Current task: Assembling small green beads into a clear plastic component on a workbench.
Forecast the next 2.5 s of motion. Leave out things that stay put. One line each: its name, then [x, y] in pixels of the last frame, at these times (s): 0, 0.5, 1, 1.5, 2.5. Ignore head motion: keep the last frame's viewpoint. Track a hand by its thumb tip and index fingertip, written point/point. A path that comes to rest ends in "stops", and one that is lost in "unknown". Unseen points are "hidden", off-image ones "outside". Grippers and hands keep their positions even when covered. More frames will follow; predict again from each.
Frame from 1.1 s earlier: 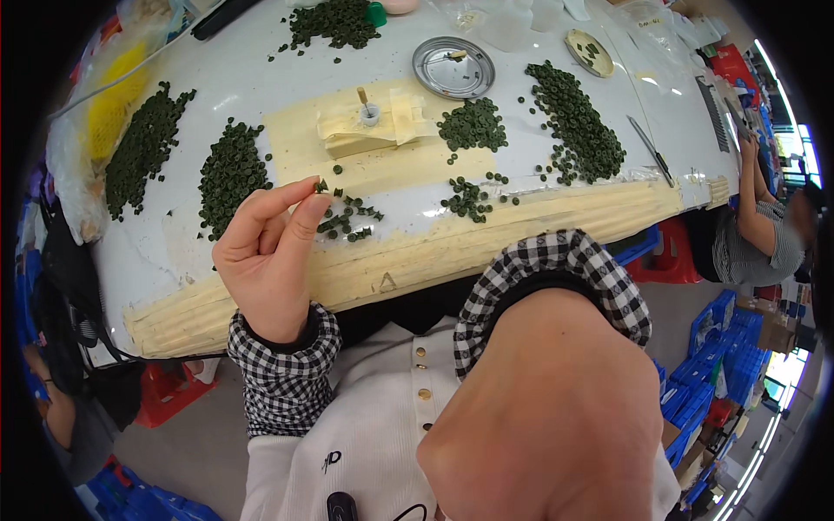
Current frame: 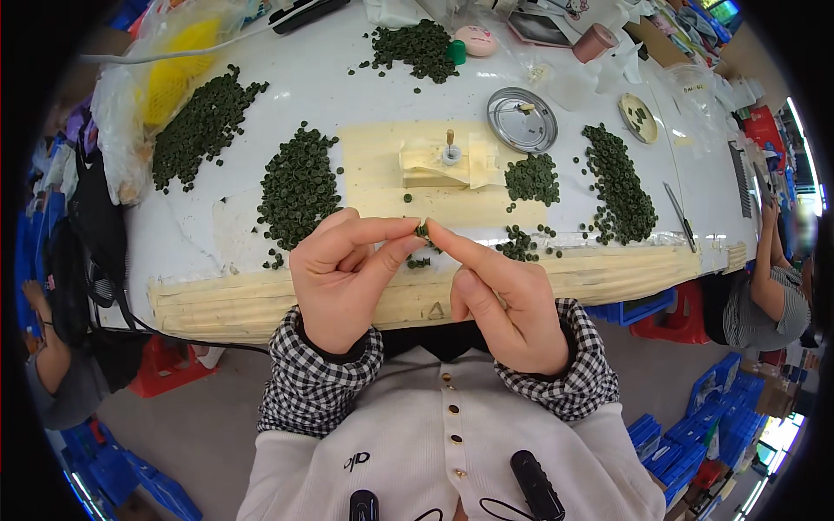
left hand: [411, 245]/[407, 221] [402, 252]/[409, 231] [317, 226]/[332, 199] [325, 235]/[340, 284] [407, 216]/[436, 192]
right hand: [460, 282]/[435, 225] [499, 258]/[495, 226] [516, 229]/[523, 224] [508, 239]/[508, 226] [471, 240]/[457, 212]

